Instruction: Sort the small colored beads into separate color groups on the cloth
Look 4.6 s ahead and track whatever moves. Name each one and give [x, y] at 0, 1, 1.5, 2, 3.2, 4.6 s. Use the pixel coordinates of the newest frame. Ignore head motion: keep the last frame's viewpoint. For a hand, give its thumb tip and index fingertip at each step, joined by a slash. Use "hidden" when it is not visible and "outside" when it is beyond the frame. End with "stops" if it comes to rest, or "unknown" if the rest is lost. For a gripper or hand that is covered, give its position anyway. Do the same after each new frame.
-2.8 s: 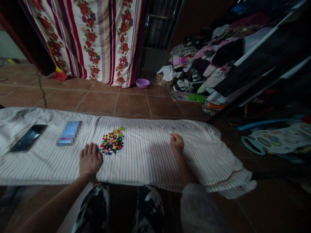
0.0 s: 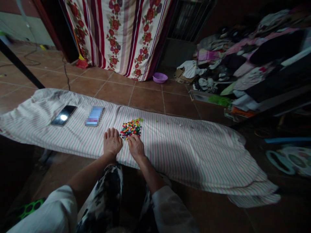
pink bead: hidden [133, 135] [136, 134] [149, 132] [156, 133] [156, 132]
right hand: [129, 140]/[127, 138] [135, 135]/[134, 134] [136, 137]/[135, 134] [151, 132]/[149, 131] [158, 133]/[157, 132] [143, 136]/[141, 134]

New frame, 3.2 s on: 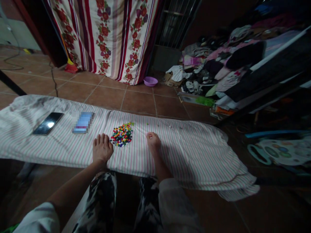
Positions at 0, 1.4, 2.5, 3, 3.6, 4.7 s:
black bead: hidden [132, 138] [158, 136] stops
right hand: [149, 135]/[148, 135] [135, 140]/[133, 138] [159, 138]/[159, 138] [159, 138]/[159, 138] [159, 137]/[158, 136] [130, 136]/[129, 134]

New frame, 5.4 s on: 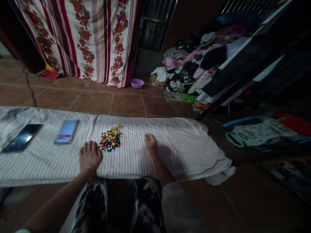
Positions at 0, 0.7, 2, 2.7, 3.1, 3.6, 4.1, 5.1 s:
green bead: [145, 135] [157, 136] stops
right hand: [146, 138]/[145, 135] [160, 138]/[156, 135] [160, 136]/[158, 133] [122, 144]/[119, 141] [121, 143]/[119, 141] [121, 142]/[117, 139] [116, 147]/[114, 143] [115, 145]/[113, 143]

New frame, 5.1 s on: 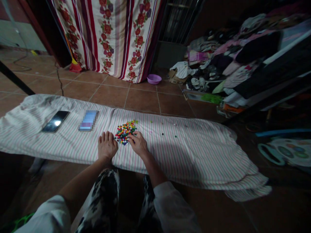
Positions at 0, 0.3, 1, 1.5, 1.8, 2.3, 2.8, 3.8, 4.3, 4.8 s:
right hand: [129, 139]/[128, 136] [127, 139]/[126, 137] [127, 139]/[126, 139] [132, 136]/[130, 135] [134, 137]/[131, 134] [137, 139]/[133, 136] [141, 139]/[138, 137] [135, 138]/[131, 135] [132, 138]/[127, 135] [132, 136]/[128, 135]

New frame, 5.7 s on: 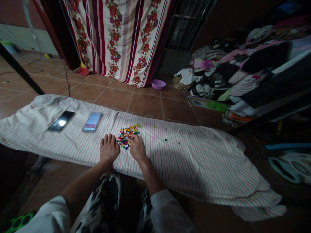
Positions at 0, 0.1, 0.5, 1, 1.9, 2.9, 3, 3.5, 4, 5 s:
right hand: [131, 142]/[126, 139] [131, 143]/[126, 141] [132, 142]/[127, 137] [132, 142]/[126, 138] [127, 140]/[123, 138] [120, 144]/[120, 144] [121, 144]/[120, 144] [122, 144]/[121, 143] [122, 143]/[122, 143] [130, 140]/[129, 140]

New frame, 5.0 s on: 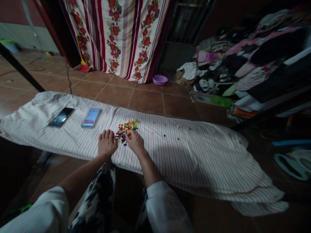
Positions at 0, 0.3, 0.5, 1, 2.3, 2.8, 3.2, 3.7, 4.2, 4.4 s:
right hand: [128, 135]/[127, 136] [126, 137]/[124, 136] [124, 137]/[122, 137] [122, 138]/[120, 137] [126, 135]/[123, 134] [131, 134]/[129, 132] [132, 133]/[132, 132] [132, 134]/[132, 134] [132, 136]/[133, 134] [134, 137]/[135, 135]

